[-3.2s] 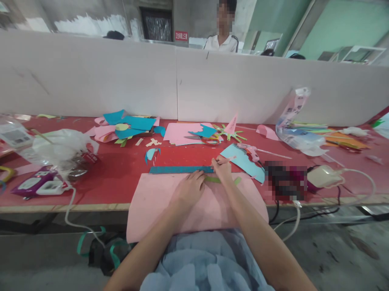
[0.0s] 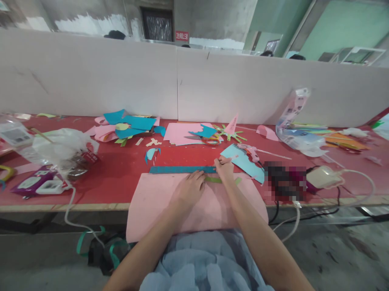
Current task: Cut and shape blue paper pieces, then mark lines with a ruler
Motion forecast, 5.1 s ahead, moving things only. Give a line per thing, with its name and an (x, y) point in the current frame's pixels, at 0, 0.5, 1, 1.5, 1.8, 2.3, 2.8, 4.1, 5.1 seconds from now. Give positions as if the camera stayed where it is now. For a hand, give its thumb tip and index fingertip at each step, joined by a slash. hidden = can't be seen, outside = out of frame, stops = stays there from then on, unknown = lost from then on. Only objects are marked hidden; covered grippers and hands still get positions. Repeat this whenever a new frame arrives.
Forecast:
right hand: (216, 160)/(218, 164) (217, 160)/(218, 165) (218, 160)/(219, 165) (215, 158)/(217, 164) (215, 156)/(217, 162) (208, 158)/(212, 166) (208, 161)/(213, 166) stops

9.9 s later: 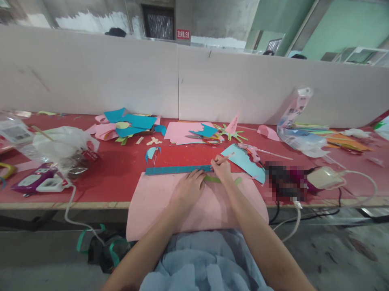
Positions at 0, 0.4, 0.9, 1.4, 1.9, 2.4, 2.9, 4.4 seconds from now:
right hand: (213, 160)/(216, 165) (213, 160)/(216, 165) (214, 159)/(217, 164) (211, 155)/(210, 155) (208, 159)/(214, 166) stops

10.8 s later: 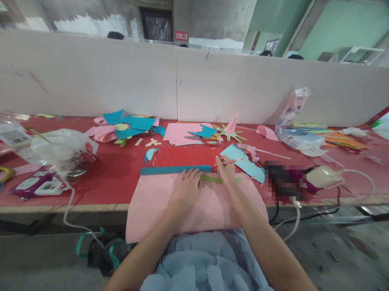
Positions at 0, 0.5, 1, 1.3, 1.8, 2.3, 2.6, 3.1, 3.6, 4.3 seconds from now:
left hand: (200, 181)/(203, 174) (207, 185)/(208, 176) stops
right hand: (217, 157)/(220, 164) (215, 157)/(216, 163) (210, 161)/(214, 167) stops

